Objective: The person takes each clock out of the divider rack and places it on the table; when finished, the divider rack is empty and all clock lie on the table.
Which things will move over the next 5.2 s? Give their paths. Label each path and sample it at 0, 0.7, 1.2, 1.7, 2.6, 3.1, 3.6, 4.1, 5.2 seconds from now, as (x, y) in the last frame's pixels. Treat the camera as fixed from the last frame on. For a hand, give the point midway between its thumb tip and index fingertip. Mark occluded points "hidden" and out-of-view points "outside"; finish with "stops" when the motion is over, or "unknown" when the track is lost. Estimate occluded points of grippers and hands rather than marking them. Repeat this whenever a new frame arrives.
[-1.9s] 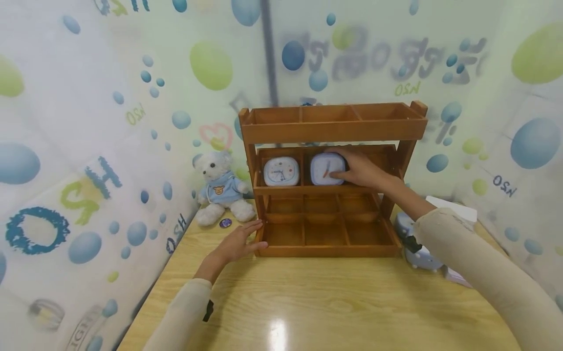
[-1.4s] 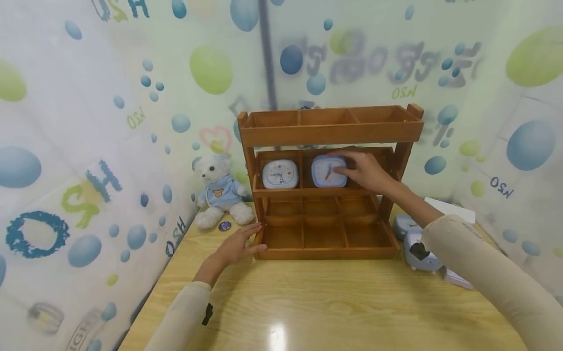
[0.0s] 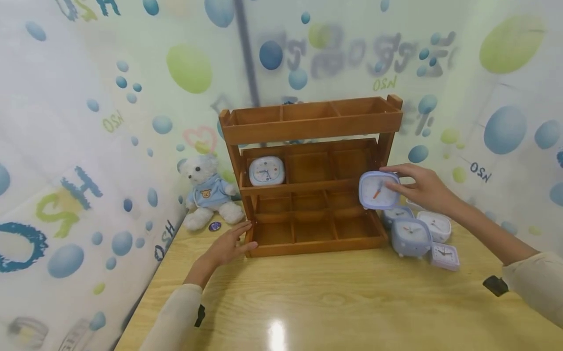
lavender square alarm clock: (379, 190) (413, 229) (413, 254) (413, 275) (405, 272) stops
right hand: (380, 179) (414, 216) (415, 242) (414, 260) (407, 260) (408, 261) (403, 249) (383, 224) (307, 180)

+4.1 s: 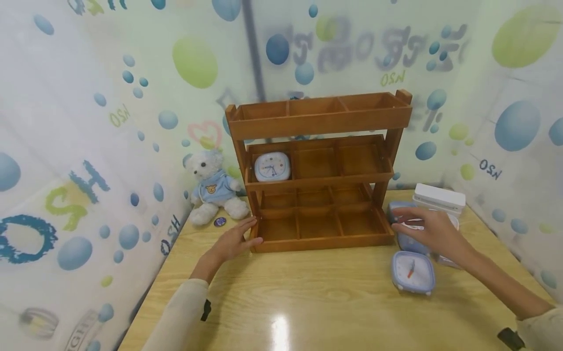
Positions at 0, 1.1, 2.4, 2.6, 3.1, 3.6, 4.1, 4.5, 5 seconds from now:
pale blue rounded alarm clock: (272, 167) (272, 167) (272, 167) (271, 167) (270, 168) (277, 165) (307, 176) (335, 194) (363, 227)
right hand: (390, 222) (313, 176) (264, 161) (262, 163) (263, 164) (272, 162) (304, 171) (332, 189) (358, 221)

